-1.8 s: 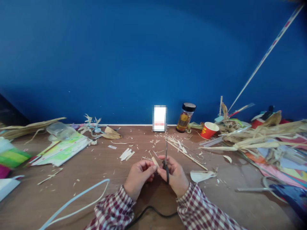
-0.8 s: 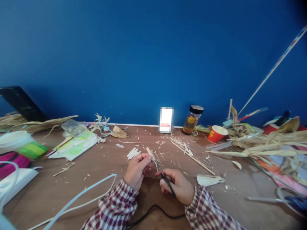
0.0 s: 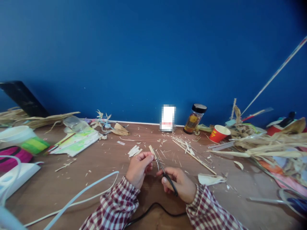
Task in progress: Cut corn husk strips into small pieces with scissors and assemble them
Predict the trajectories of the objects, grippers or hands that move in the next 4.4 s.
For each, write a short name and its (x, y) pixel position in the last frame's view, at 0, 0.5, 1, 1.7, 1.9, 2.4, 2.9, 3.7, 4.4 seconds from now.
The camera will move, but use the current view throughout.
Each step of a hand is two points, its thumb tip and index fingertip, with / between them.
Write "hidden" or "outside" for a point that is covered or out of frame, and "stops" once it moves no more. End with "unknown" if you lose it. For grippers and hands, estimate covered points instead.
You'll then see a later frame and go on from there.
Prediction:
black-handled scissors: (163, 171) (163, 171) (163, 171) (163, 172) (163, 172) (164, 172) (164, 172) (163, 172) (172, 164)
right hand: (161, 179)/(157, 176) (161, 178)/(157, 177) (160, 178)/(157, 176) (160, 179)/(157, 177) (160, 180)/(158, 178) (161, 179)/(158, 177) (160, 178)/(158, 176) (160, 178)/(159, 178) (168, 168)/(171, 161)

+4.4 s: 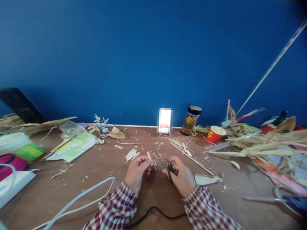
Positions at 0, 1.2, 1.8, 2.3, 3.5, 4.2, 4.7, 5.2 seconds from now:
black-handled scissors: (169, 167) (161, 175) stops
right hand: (166, 171)/(168, 164) (159, 179)/(155, 180) (158, 179)/(155, 180) (158, 179)/(155, 179) (157, 178)/(156, 179) (158, 180)/(155, 181) stops

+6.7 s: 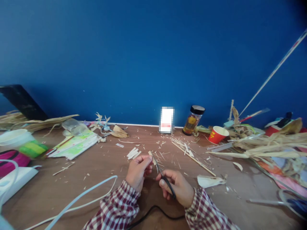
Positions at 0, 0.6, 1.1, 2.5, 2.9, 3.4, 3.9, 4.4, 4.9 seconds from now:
black-handled scissors: (162, 174) (161, 175) (161, 174) (173, 163) (172, 162) (168, 162) (168, 163) (169, 163) (171, 165)
short pale corn husk strip: (152, 157) (152, 157) (152, 157) (133, 149) (123, 145) (131, 150) (139, 155) (148, 161) (160, 175)
left hand: (154, 156)/(152, 159) (154, 156)/(153, 159) (154, 156)/(153, 159) (134, 151)/(134, 149) (128, 147)/(129, 144) (132, 153)/(130, 153) (130, 153)/(131, 151) (147, 156)/(147, 155) (160, 167)/(162, 165)
right hand: (159, 180)/(157, 181) (159, 181)/(157, 181) (159, 180)/(158, 181) (173, 171)/(176, 164) (172, 173)/(174, 160) (170, 175)/(169, 158) (168, 175)/(167, 159) (165, 169)/(167, 157) (164, 168)/(165, 159)

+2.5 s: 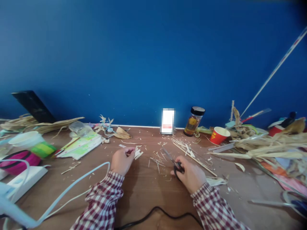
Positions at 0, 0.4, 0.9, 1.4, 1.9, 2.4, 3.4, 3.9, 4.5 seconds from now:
black-handled scissors: (175, 164) (173, 162) (169, 162) (169, 163) (170, 163) (172, 165) (168, 166) (169, 166) (171, 162)
short pale corn husk strip: (135, 149) (126, 146) (133, 150) (141, 155) (149, 161) (161, 175) (160, 165) (161, 167) (161, 169)
left hand: (136, 151)/(137, 149) (130, 148)/(131, 145) (134, 154)/(133, 154) (132, 153)/(134, 152) (149, 156)/(149, 155) (162, 167)/(163, 165) (158, 162)/(156, 157) (160, 164)/(159, 161) (158, 164)/(158, 162)
right hand: (174, 171)/(177, 164) (173, 173)/(175, 160) (171, 175)/(170, 158) (169, 175)/(168, 160) (167, 169)/(168, 157) (165, 168)/(166, 159) (161, 175)/(163, 161) (161, 175)/(163, 164) (170, 168)/(173, 168)

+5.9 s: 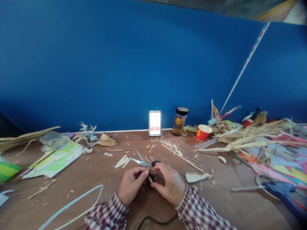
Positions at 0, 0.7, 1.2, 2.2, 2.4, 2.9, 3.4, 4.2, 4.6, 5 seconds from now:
black-handled scissors: (150, 167) (158, 164) (157, 169) (154, 166) stops
short pale corn husk strip: (149, 176) (144, 171) (145, 172) (151, 170) (152, 170) (153, 172) (152, 172) (152, 171) (152, 171) (150, 169)
left hand: (149, 171)/(151, 173) (144, 166)/(142, 163) (146, 168)/(144, 166) (151, 173)/(148, 162) (151, 173)/(147, 162) (152, 176)/(149, 164) (151, 175)/(149, 163) (149, 176)/(149, 163) (150, 177)/(150, 163) (150, 173)/(146, 161)
right hand: (155, 185)/(154, 170) (163, 171)/(163, 166) (162, 175)/(161, 172) (156, 174)/(153, 175) (156, 175)/(153, 177) (159, 177)/(157, 179) (157, 171)/(157, 175) (155, 178)/(153, 178) (155, 176)/(154, 177) (155, 175)/(152, 173)

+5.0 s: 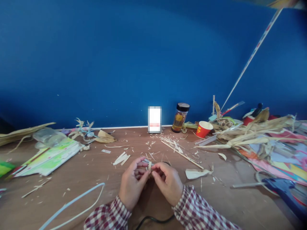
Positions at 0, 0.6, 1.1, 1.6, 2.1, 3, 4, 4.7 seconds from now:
black-handled scissors: (153, 164) (156, 166) (156, 166) (154, 167) (153, 174) (151, 171) stops
short pale corn husk strip: (150, 167) (144, 164) (131, 158) (128, 157) (130, 158) (141, 161) (147, 160) (146, 161)
left hand: (149, 170)/(146, 158) (144, 164)/(141, 157) (131, 158)/(128, 152) (128, 157)/(124, 152) (131, 158)/(127, 153) (141, 158)/(141, 160) (147, 158)/(146, 160) (147, 158)/(146, 162)
right hand: (155, 172)/(152, 170) (161, 168)/(163, 167) (164, 169)/(164, 170) (161, 172)/(155, 168) (162, 174)/(157, 171) (147, 181)/(147, 170) (150, 176)/(149, 172) (150, 177)/(148, 173)

